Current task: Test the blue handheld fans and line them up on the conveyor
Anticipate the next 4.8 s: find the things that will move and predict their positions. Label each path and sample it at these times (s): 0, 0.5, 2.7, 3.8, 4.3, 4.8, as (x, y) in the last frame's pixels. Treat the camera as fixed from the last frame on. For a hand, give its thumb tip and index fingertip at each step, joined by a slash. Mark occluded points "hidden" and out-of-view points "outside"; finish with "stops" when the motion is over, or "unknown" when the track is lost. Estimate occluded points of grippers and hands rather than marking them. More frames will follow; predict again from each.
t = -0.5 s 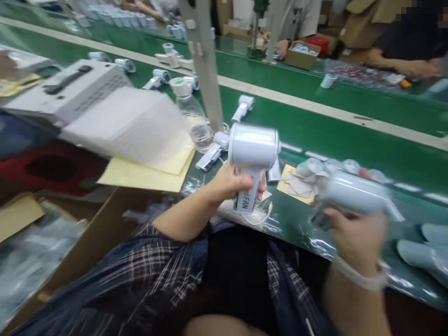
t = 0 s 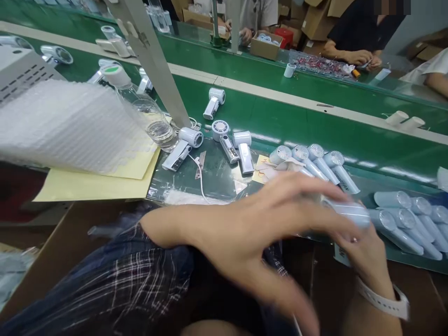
light blue handheld fan: (344, 216) (325, 206) hidden hidden hidden hidden
light blue handheld fan: (224, 140) (224, 140) (216, 117) (200, 128) (191, 127) (195, 129)
light blue handheld fan: (214, 102) (214, 102) (244, 115) (217, 123) (209, 122) (204, 116)
white charging cable: (200, 177) (200, 177) (200, 177) (213, 221) (204, 197) (179, 163)
right hand: (328, 222)/(352, 205) (327, 213)/(336, 193) (244, 122)/(243, 117) (231, 203)/(243, 209) (224, 176)/(228, 183) (227, 170)/(230, 182)

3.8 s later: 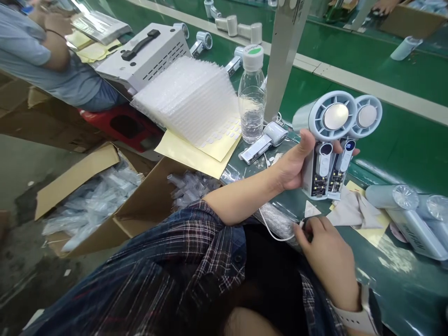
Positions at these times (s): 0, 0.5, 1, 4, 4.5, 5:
light blue handheld fan: (324, 138) (319, 136) (324, 142) (313, 141) (308, 145) (304, 149)
light blue handheld fan: (354, 137) (349, 135) (352, 125) (342, 147) (340, 146) (336, 145)
clear plastic water bottle: (252, 95) (252, 95) (252, 95) hidden (315, 87) (253, 93)
white charging cable: (274, 233) (287, 214) (271, 165) (289, 217) (286, 201) (282, 183)
left hand: (313, 110)/(349, 151) (320, 115)/(327, 155) (318, 139)/(333, 160) (313, 122)/(325, 149) unknown
right hand: (297, 222)/(306, 234) (313, 198)/(311, 206) (324, 195)/(318, 207) unknown

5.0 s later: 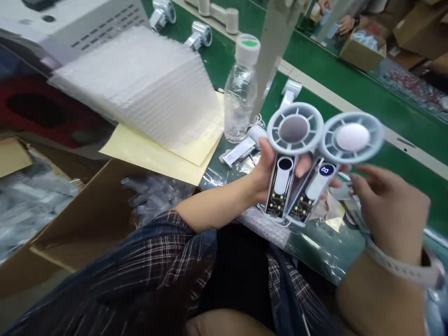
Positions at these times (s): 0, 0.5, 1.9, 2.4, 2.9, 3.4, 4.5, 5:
light blue handheld fan: (289, 154) (319, 191) (315, 193) (314, 181) (304, 172) (331, 200) (321, 196) (319, 192)
light blue handheld fan: (335, 161) (345, 206) (309, 218) (329, 192) (364, 222) (368, 233) (352, 223) (349, 222)
white charging cable: (264, 185) (259, 168) (256, 176) (256, 172) (283, 226) (262, 185) stops
grey wiping cloth: (339, 201) (379, 219) (352, 212) (352, 207) (353, 204) (353, 204) hidden hidden
left hand: (278, 136)/(302, 175) (313, 175)/(312, 209) (318, 173)/(327, 205) (315, 169)/(325, 197) (315, 189)/(311, 180) (337, 250)/(320, 208) (330, 231)/(312, 199) (326, 225)/(310, 198)
right hand: (345, 168)/(337, 169) (378, 214)/(381, 215) (318, 195)/(338, 191) unknown

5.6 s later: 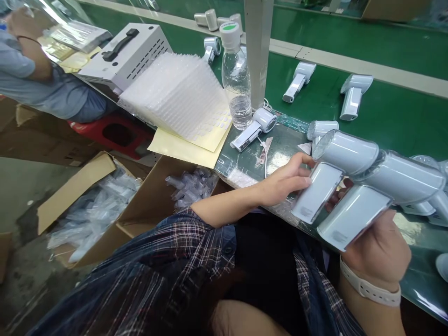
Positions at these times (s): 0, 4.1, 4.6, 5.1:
light blue handheld fan: (333, 171) (342, 172) (352, 204) (344, 210)
light blue handheld fan: (382, 191) (323, 210) (324, 232) (317, 230)
grey wiping cloth: hidden (374, 171) (372, 236) (374, 229)
left hand: (322, 181)/(313, 169) (322, 199)/(328, 187) (326, 207)/(336, 203) (327, 204)/(332, 200)
right hand: (393, 202)/(354, 190) (355, 174)/(354, 174) (374, 210)/(371, 178) (375, 207)/(364, 196)

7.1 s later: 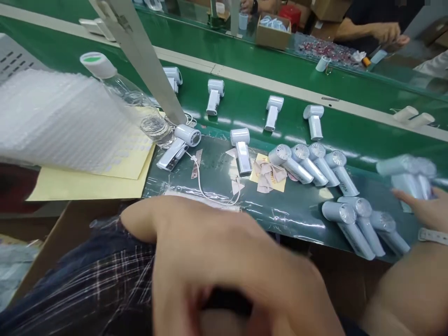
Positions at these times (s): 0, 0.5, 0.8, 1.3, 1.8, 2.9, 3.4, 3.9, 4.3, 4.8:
light blue handheld fan: (274, 112) (274, 112) (274, 112) (241, 121) (230, 117) (226, 134) (260, 164) (254, 183) (262, 172) (241, 149)
light blue handheld fan: (314, 121) (314, 121) (300, 119) (232, 109) (199, 118) (189, 121) (250, 168) (246, 194) (248, 187) (233, 144)
white charging cable: (206, 194) (206, 194) (206, 194) (206, 194) (236, 210) (228, 210) (217, 226) (204, 230) (207, 230) (210, 207)
grey wiping cloth: (269, 174) (269, 174) (269, 174) (269, 174) (269, 174) (269, 174) (287, 174) (264, 163) (281, 172) (258, 155)

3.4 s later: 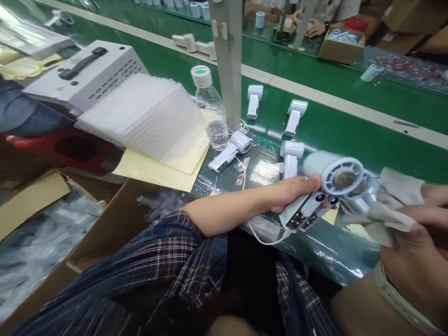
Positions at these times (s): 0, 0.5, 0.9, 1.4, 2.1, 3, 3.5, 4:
light blue handheld fan: (323, 187) (311, 206) (324, 196) (304, 166) (308, 167) (286, 145) (284, 152) (315, 147)
light blue handheld fan: (348, 201) (329, 227) (331, 219) (332, 171) (332, 169) (314, 143) (317, 148) (394, 197)
white charging cable: (262, 240) (257, 241) (258, 241) (263, 219) (266, 234) (270, 219) (277, 224) (259, 169)
grey wiping cloth: (387, 217) (349, 192) (369, 208) (345, 183) hidden hidden hidden hidden
left hand: (320, 174)/(320, 205) (329, 186)/(319, 221) (316, 179)/(317, 217) (288, 157)/(309, 187) (300, 163)/(309, 185) (261, 123)/(294, 162) (263, 141)/(293, 161) (323, 174)/(327, 166)
right hand: (365, 199)/(369, 203) (336, 177)/(325, 176) (347, 205)/(345, 179) unknown

